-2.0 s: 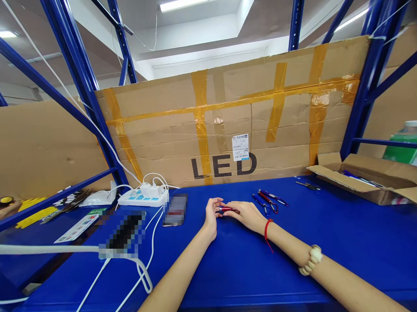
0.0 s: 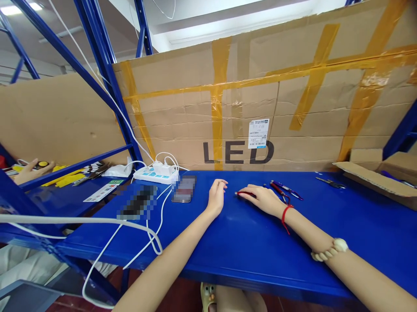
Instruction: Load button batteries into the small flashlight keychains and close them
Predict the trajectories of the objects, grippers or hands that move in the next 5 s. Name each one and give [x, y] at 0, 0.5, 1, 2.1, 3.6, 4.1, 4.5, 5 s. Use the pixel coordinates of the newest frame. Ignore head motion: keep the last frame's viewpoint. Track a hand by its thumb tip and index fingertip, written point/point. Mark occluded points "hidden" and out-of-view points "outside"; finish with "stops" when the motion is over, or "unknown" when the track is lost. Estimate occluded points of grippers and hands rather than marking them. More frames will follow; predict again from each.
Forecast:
red flashlight keychain: [245, 193] [249, 190] [263, 185] [263, 187] [244, 193] stops
left hand: [222, 184]/[228, 184] [267, 232]/[267, 230] [267, 223]/[267, 224] [229, 191]/[233, 193] [218, 179]/[225, 182] stops
right hand: [240, 193]/[237, 195] [247, 191]/[245, 190] [263, 189]/[261, 186] [263, 189]/[262, 185] [238, 196]/[235, 195] [238, 197]/[237, 200] [237, 197]/[236, 198] [238, 197]/[236, 196]

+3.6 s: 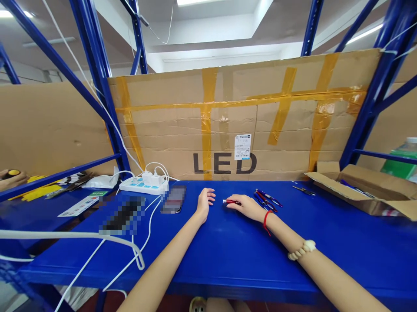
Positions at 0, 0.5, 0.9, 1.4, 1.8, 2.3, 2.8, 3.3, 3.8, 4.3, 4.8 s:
red flashlight keychain: [231, 202] [231, 202] [231, 204] [231, 202] [232, 200] [246, 196] [252, 195] [240, 198] [231, 199] hidden hidden
bunch of red and blue flashlight keychains: [267, 200] [267, 200] [267, 200] [267, 200] [267, 200] [267, 200] [257, 194] [245, 204] [230, 207] [228, 209] [216, 209]
left hand: [207, 189]/[214, 191] [207, 190]/[214, 192] [209, 191]/[215, 193] [210, 191]/[216, 193] [210, 191]/[216, 192] [211, 191]/[216, 192] [212, 191]/[217, 193] [214, 193]/[219, 195] [224, 205]/[226, 203] [225, 203]/[223, 208] [224, 206]/[221, 203]
right hand: [226, 204]/[223, 204] [226, 205]/[226, 208] [225, 205]/[224, 207] [226, 206]/[225, 205] [229, 204]/[226, 200] [243, 198]/[246, 196] [249, 197]/[260, 194] [236, 200]/[247, 201] [226, 202]/[229, 198] [236, 199]/[236, 199] [225, 203]/[221, 201]

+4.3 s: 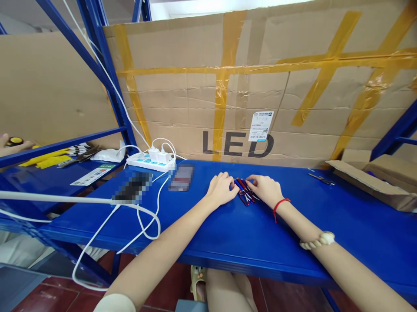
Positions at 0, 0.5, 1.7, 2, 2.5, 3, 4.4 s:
bunch of red and blue flashlight keychains: [245, 192] [232, 191] [236, 191] [238, 190] [234, 183] [234, 186] [216, 175]
left hand: [235, 185]/[233, 189] [234, 188]/[231, 184] [228, 183]/[234, 182] [214, 181]/[225, 179] [230, 181]/[233, 181] [230, 183]/[231, 184] [203, 179]/[206, 173]
right hand: [247, 182]/[246, 182] [235, 185]/[231, 182] [234, 187]/[237, 190] [233, 188]/[235, 187] [239, 190]/[233, 183] [241, 189]/[229, 185] [239, 188]/[241, 191]

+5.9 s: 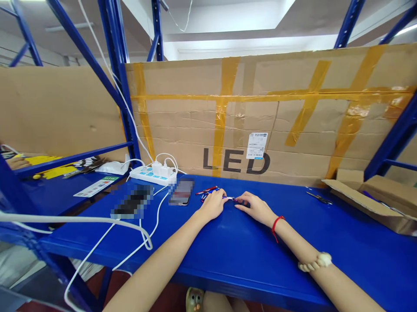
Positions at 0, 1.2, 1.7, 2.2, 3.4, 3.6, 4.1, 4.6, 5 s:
left hand: [227, 198]/[227, 198] [227, 191]/[227, 200] [231, 194]/[229, 202] [231, 196]/[231, 200] [232, 200]/[228, 210] [231, 198]/[227, 208] [233, 194]/[230, 202] [237, 197]/[236, 200] [237, 197]/[236, 200]
right hand: [236, 205]/[234, 203] [234, 197]/[229, 191] [232, 202]/[230, 202] [232, 205]/[231, 206] [231, 208]/[232, 215] [231, 205]/[226, 208] [234, 200]/[226, 198] [239, 192]/[233, 189] [239, 191]/[232, 188]

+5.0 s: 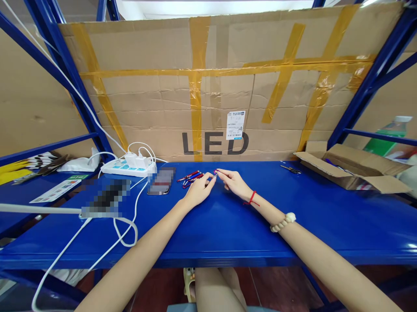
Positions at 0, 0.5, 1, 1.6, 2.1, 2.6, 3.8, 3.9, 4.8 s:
blue flashlight keychain: [210, 179] [213, 183] [215, 184] [210, 183] [211, 183] [209, 181] [209, 189] stops
small blue flashlight cap: hidden [222, 166] [226, 169] [253, 171] [263, 172] stops
left hand: [216, 179]/[216, 182] [219, 181]/[218, 179] [220, 183]/[219, 182] [216, 180]/[212, 186] [219, 183]/[213, 185] [216, 183]/[211, 182] [202, 189]/[208, 188] stops
right hand: [217, 173]/[212, 171] [221, 168]/[216, 167] [227, 169]/[223, 171] [257, 169]/[254, 165] [261, 174]/[261, 173] [229, 169]/[225, 170] [219, 176]/[223, 183] [220, 176]/[224, 183] [224, 177]/[219, 178]

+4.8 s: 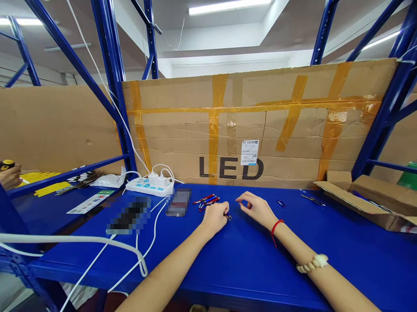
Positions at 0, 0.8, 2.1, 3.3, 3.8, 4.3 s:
blue flashlight keychain: [227, 217] [226, 214] [224, 207] [222, 206] [226, 203] [227, 202]
left hand: [220, 215]/[226, 215] [219, 214]/[225, 214] [223, 210]/[226, 204] [222, 208]/[223, 206] [231, 204]/[227, 209] [230, 203]/[229, 203]
right hand: [242, 203]/[236, 203] [240, 203]/[236, 203] [239, 205]/[235, 205] [230, 206]/[227, 206] [231, 200]/[231, 201] [231, 198]/[230, 199]

